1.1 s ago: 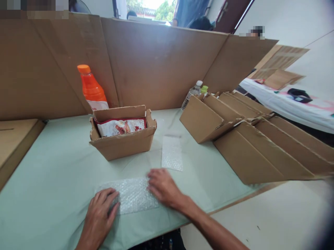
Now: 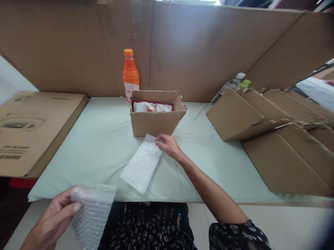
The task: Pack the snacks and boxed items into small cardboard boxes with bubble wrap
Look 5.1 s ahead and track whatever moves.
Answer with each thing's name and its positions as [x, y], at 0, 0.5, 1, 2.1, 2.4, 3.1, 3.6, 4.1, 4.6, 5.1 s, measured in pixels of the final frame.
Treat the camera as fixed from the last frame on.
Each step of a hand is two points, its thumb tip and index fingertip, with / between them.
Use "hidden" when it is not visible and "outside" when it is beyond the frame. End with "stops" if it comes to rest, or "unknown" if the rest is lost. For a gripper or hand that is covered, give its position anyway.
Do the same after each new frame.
clear bubble wrap sheet: [93, 214] [143, 185] [135, 184] [152, 175] [153, 171] [151, 167] [153, 172] [152, 173] [153, 161] [158, 181]
clear bubble wrap sheet: [142, 165] [147, 145] [147, 145] [153, 153] [151, 151] [152, 149] [149, 155] [152, 163] hidden hidden
left hand: [77, 199]/[86, 191] [134, 184]/[138, 180] [126, 177]/[124, 169] [129, 208]/[148, 193] [143, 182]/[144, 174] [139, 178]/[142, 168] [143, 182]/[146, 169] [144, 186]/[148, 174] [143, 169]/[140, 159] [153, 186]/[148, 163]
right hand: [157, 140]/[156, 140] [167, 158]/[157, 156] [155, 155]/[158, 145] [165, 203]/[157, 199] [161, 185]/[159, 181] [150, 186]/[148, 180] [157, 190]/[153, 183] [155, 185]/[149, 179] [157, 171]/[154, 164] [157, 184]/[156, 168]

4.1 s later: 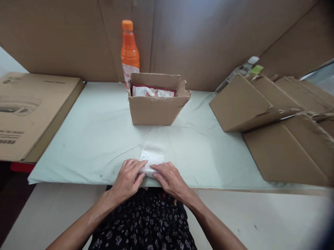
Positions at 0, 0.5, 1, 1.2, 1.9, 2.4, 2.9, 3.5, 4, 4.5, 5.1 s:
small cardboard box with snack bags: [156, 101] [156, 101] [156, 101] [156, 101] [160, 104] [159, 99] [158, 96] [172, 119] [251, 160] [288, 171] [291, 164]
clear bubble wrap sheet: [151, 160] [153, 149] [157, 168] [157, 166] [177, 97] [153, 115] [156, 119] [156, 119] [156, 119] hidden hidden
left hand: [143, 172]/[148, 161] [143, 155]/[140, 146] [153, 172]/[149, 150] [152, 171]/[151, 151] [140, 115]/[149, 113] [140, 112]/[148, 109] [133, 112]/[123, 91] [158, 125]/[150, 112] [222, 155]/[213, 135] [258, 166]/[237, 149] [267, 183]/[245, 157]
right hand: [154, 171]/[148, 165] [157, 158]/[154, 151] [157, 170]/[156, 155] [162, 157]/[161, 156] [180, 82]/[179, 77] [161, 100]/[157, 102] [201, 95]/[199, 93] [196, 135]/[200, 131] [263, 189]/[266, 191] [266, 198]/[299, 202] [299, 213]/[303, 208]

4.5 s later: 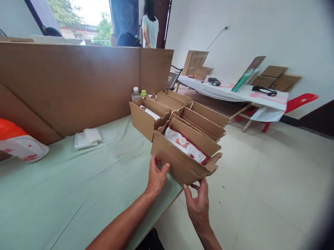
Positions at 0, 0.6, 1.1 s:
small cardboard box with snack bags: [184, 153] [183, 146] [183, 146]
left hand: [168, 163]/[158, 154] [179, 172]/[166, 156] [151, 203]/[155, 187]
right hand: [186, 184]/[198, 172] [205, 177]/[206, 170] [181, 191]/[182, 186]

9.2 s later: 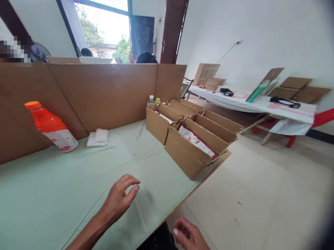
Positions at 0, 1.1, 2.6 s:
small cardboard box with snack bags: [194, 149] [146, 173] [150, 175]
clear bubble wrap sheet: hidden [140, 176] [161, 140]
left hand: [137, 186]/[141, 185] [118, 200]/[111, 194] [129, 206]/[126, 202]

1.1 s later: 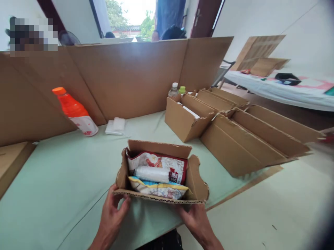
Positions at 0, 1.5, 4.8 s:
small cardboard box with snack bags: [159, 177] [163, 179] [226, 153]
clear bubble wrap sheet: [152, 174] [183, 142] [131, 121]
left hand: [128, 195]/[122, 186] [139, 204]/[136, 197] [144, 159]/[144, 154]
right hand: [174, 199]/[174, 183] [199, 152]/[192, 149] [210, 95]/[214, 100]

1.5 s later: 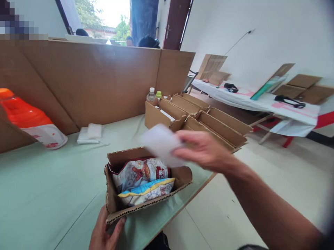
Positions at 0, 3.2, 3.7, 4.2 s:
small cardboard box with snack bags: [146, 184] [197, 150] stops
clear bubble wrap sheet: [162, 144] [110, 126] stops
clear bubble wrap piece: hidden [178, 111] [137, 119] [96, 126]
left hand: [122, 217]/[119, 209] [125, 167]/[125, 161] unknown
right hand: [176, 153]/[170, 151] [182, 100]/[185, 105] [218, 118]/[212, 119] [210, 136]/[210, 138]

